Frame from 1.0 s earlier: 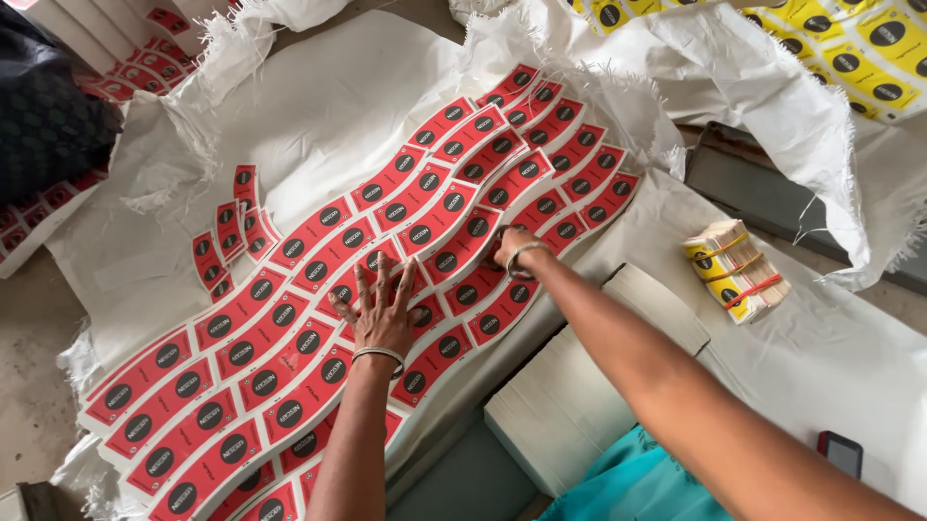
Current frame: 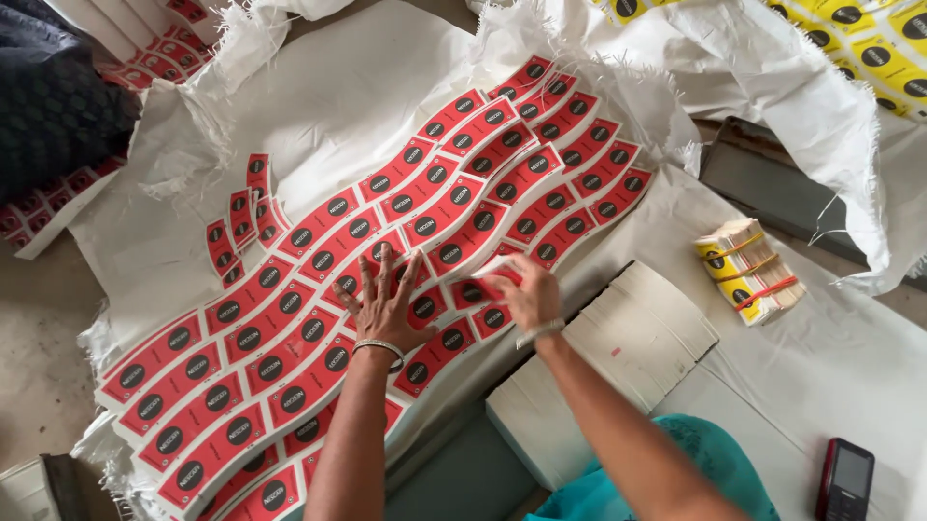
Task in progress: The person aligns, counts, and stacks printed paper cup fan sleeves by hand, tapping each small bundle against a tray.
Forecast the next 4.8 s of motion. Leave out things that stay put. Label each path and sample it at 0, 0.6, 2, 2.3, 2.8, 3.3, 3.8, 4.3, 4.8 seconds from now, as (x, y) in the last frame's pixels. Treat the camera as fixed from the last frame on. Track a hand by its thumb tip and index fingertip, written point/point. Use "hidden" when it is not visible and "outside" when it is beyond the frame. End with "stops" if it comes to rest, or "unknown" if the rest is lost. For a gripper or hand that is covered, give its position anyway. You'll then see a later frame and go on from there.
bundle of red cup sleeves: (482, 284) (434, 486) stops
bundle of red cup sleeves: (435, 356) (435, 356) (429, 357) (428, 363) (459, 415) (459, 420) (453, 438) (499, 514) (456, 478)
left hand: (443, 340)/(416, 257) (433, 320)/(409, 257) (425, 346)/(415, 261) (417, 354)/(418, 264) (436, 334)/(412, 272) (440, 420)/(448, 418) (439, 429)/(439, 422) outside/(487, 513) (455, 479)/(438, 489)
right hand: (495, 284)/(510, 270) (443, 472)/(456, 440) (438, 330)/(454, 317) (437, 363)/(453, 352) (482, 432)/(499, 430) (465, 448)/(469, 438) (462, 470)/(466, 453) outside (442, 510)/(433, 502)

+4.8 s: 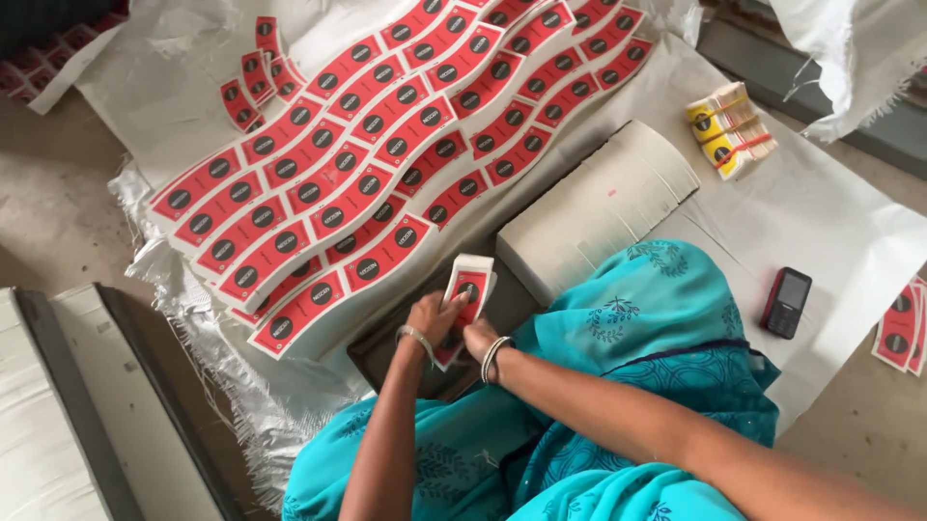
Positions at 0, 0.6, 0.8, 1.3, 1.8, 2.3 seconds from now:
bundle of red cup sleeves: (465, 301) (459, 319) (459, 313) (457, 319) (456, 321) (448, 322)
left hand: (464, 296)/(450, 311) (442, 313)/(440, 314) (446, 328)/(453, 316) (436, 333)/(446, 327) stops
right hand: (454, 322)/(446, 320) (454, 311)/(476, 307) (451, 323)/(483, 301) (447, 327)/(483, 300) (450, 331)/(475, 303) (443, 340)/(457, 317)

